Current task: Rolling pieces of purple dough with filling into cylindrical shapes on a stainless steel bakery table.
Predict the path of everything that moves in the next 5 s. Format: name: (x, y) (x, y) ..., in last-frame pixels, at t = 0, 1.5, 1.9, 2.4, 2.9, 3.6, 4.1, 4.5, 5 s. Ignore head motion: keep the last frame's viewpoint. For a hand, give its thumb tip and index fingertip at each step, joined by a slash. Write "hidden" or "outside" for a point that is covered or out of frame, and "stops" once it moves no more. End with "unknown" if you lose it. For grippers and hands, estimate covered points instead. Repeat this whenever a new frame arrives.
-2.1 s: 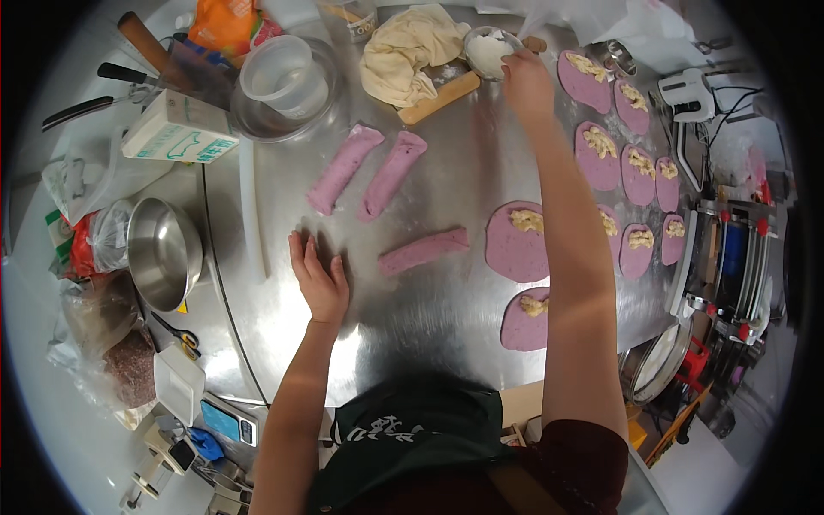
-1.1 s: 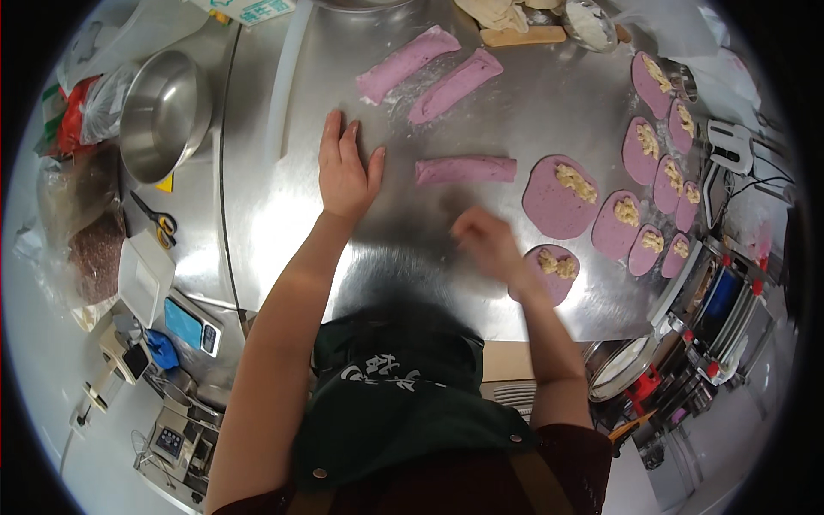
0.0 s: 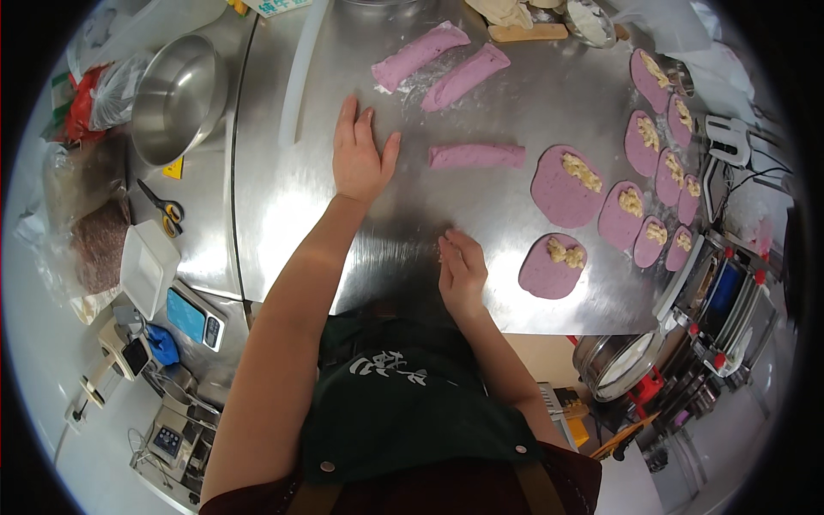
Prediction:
purple dough roll: (476, 156) (476, 156) (450, 157) (446, 157) (448, 159) (448, 161) (451, 163) (453, 157) (462, 158)
left hand: (394, 135)/(370, 107) (401, 244)/(409, 229) (434, 171)/(434, 150) (435, 169)/(434, 148) (433, 168)/(434, 145) (434, 168)/(438, 158) (430, 169)/(435, 156) (439, 165)/(441, 152) (446, 161)/(447, 151)
right hand: (439, 253)/(444, 236) (447, 254)/(450, 225) (453, 165)/(450, 150) (448, 167)/(448, 154) (451, 169)/(451, 154) (450, 166)/(449, 157) (447, 162)/(448, 159) (459, 159)/(459, 152) (471, 158)/(474, 149)

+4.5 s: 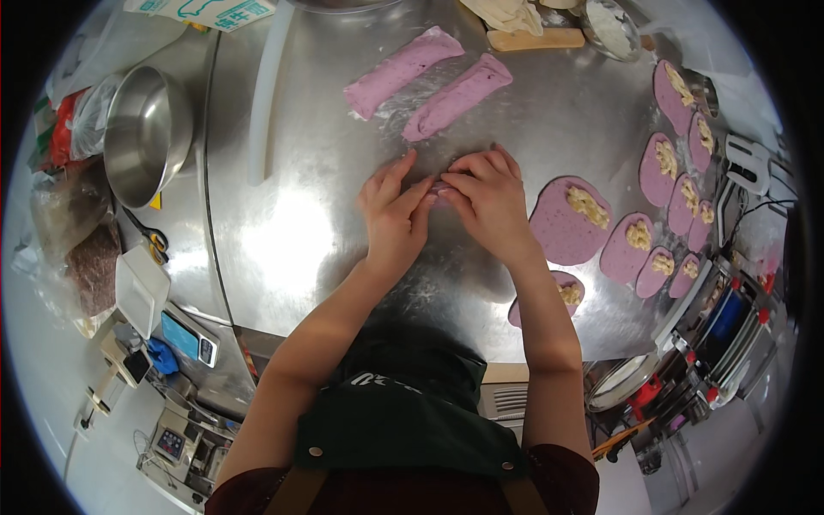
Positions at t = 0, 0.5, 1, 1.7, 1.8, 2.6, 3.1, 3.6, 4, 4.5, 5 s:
purple dough roll: (443, 189) (452, 190) (457, 191) (468, 194) (469, 196) (478, 189) (481, 189) (469, 182) stops
left hand: (427, 195)/(430, 181) (435, 190)/(437, 179) (444, 191)/(449, 180) (459, 189)/(467, 181) (461, 189)/(468, 182) (470, 188)/(481, 177) (478, 191)/(487, 181) (485, 192)/(494, 183) (492, 193)/(500, 185) (492, 194)/(504, 187) (471, 195)/(483, 175)
right hand: (450, 190)/(450, 182) (464, 189)/(467, 179) (470, 192)/(472, 179) (483, 195)/(485, 180) (480, 195)/(480, 181) (496, 197)/(502, 182) (499, 204)/(507, 184) (498, 204)/(503, 189) (502, 205)/(509, 188) (500, 206)/(510, 188) (515, 218)/(530, 207)

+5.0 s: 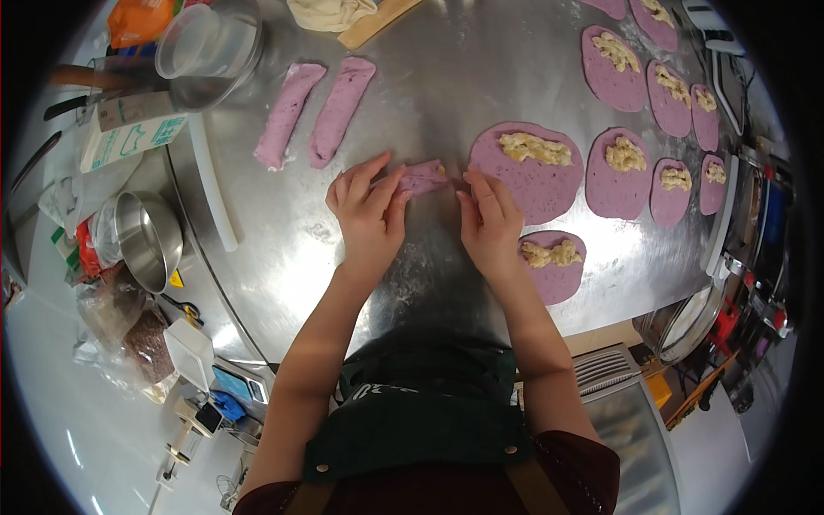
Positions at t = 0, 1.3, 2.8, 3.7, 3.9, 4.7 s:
purple dough roll: (402, 182) (414, 175) (378, 198) (379, 201) (382, 198) (377, 191)
left hand: (403, 192)/(403, 169) (420, 188)/(420, 157) (381, 220)/(387, 197) (385, 225)/(384, 201) (386, 224)/(385, 201) (330, 141)/(337, 135)
right hand: (464, 195)/(467, 178) (433, 209)/(452, 183) (380, 210)/(387, 174) (382, 209)/(389, 173) (383, 210)/(391, 176) (389, 199)/(397, 169)

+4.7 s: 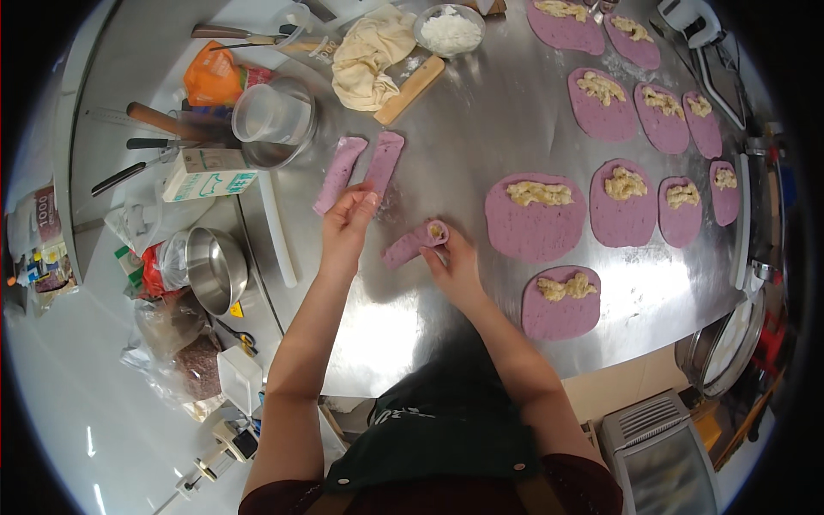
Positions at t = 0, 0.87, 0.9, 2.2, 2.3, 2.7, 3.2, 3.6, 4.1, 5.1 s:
purple dough roll: (413, 242) (415, 240) (415, 241) (420, 239) (422, 238) (430, 236) (438, 238) (424, 243) (410, 244) (427, 207)
left hand: (372, 200)/(378, 195) (388, 126)/(390, 106) (389, 112)/(393, 92) (371, 227)/(356, 234) (370, 246)/(358, 254) (380, 250)/(370, 260) (383, 262)/(379, 275) (420, 267)/(397, 235) (424, 253)/(407, 232) (417, 235)/(397, 215)
right hand: (423, 249)/(429, 223) (427, 246)/(434, 223) (426, 245)/(434, 223) (431, 244)/(436, 224) (433, 244)/(438, 222) (444, 238)/(450, 215) (453, 242)/(465, 225) (433, 254)/(439, 229) (410, 254)/(411, 226) (446, 203)/(454, 175)

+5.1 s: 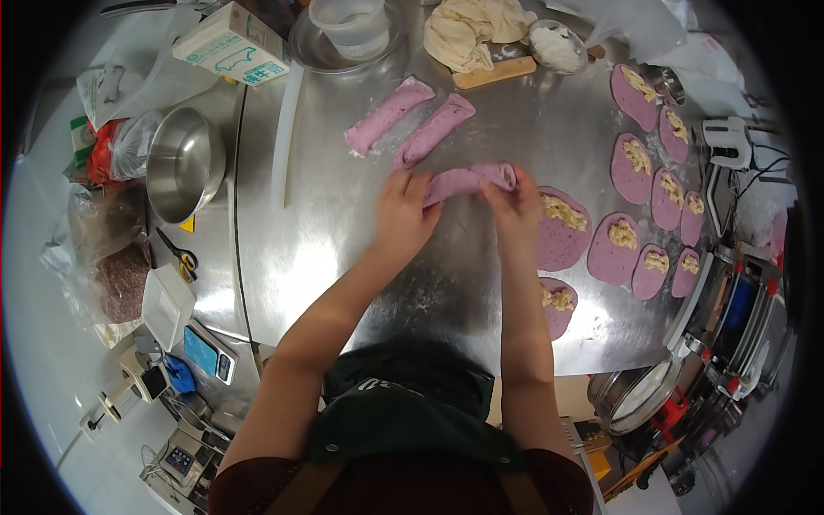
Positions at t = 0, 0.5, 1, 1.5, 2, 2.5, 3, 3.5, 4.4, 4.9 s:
purple dough roll: (461, 180) (424, 234) (404, 231) (417, 228) (431, 236) (433, 235) (436, 236) (434, 236) (426, 225) (424, 229)
left hand: (436, 203)/(430, 176) (391, 254)/(387, 223) (375, 238)/(375, 223) (398, 249)/(387, 229) (406, 235)/(403, 222) (410, 237)/(408, 224) (409, 230)/(409, 224) (404, 226)/(400, 213) (406, 218)/(404, 208) (404, 216)/(404, 205)
right hand: (483, 184)/(499, 164) (471, 260)/(489, 236) (408, 244)/(405, 219) (412, 239)/(413, 224) (410, 232)/(400, 220) (411, 226)/(403, 219) (411, 223)/(410, 220) (417, 227)/(399, 199) stops

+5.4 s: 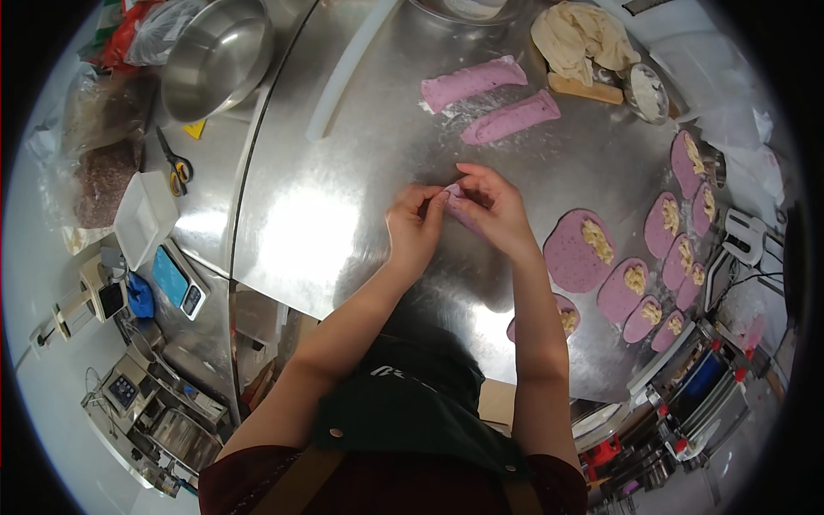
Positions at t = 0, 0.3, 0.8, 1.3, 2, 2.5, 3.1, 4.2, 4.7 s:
purple dough roll: (463, 212) (464, 209) (466, 211) (461, 214) (465, 213) (468, 216) (485, 246) (504, 394) (507, 392)
left hand: (444, 197)/(443, 191) (442, 197)/(442, 190) (435, 200)/(435, 187) (447, 188)/(456, 171) (442, 225)/(458, 193) (443, 226)/(451, 204) (455, 259)/(476, 230) (482, 400)/(512, 403) (487, 408)/(532, 404)
right hand: (458, 201)/(457, 167) (462, 200)/(462, 166) (459, 200)/(461, 168) (466, 196)/(479, 169) (460, 264)/(454, 247) (465, 249)/(453, 233) (461, 256)/(482, 230) (473, 382)/(518, 361) (475, 378)/(516, 355)

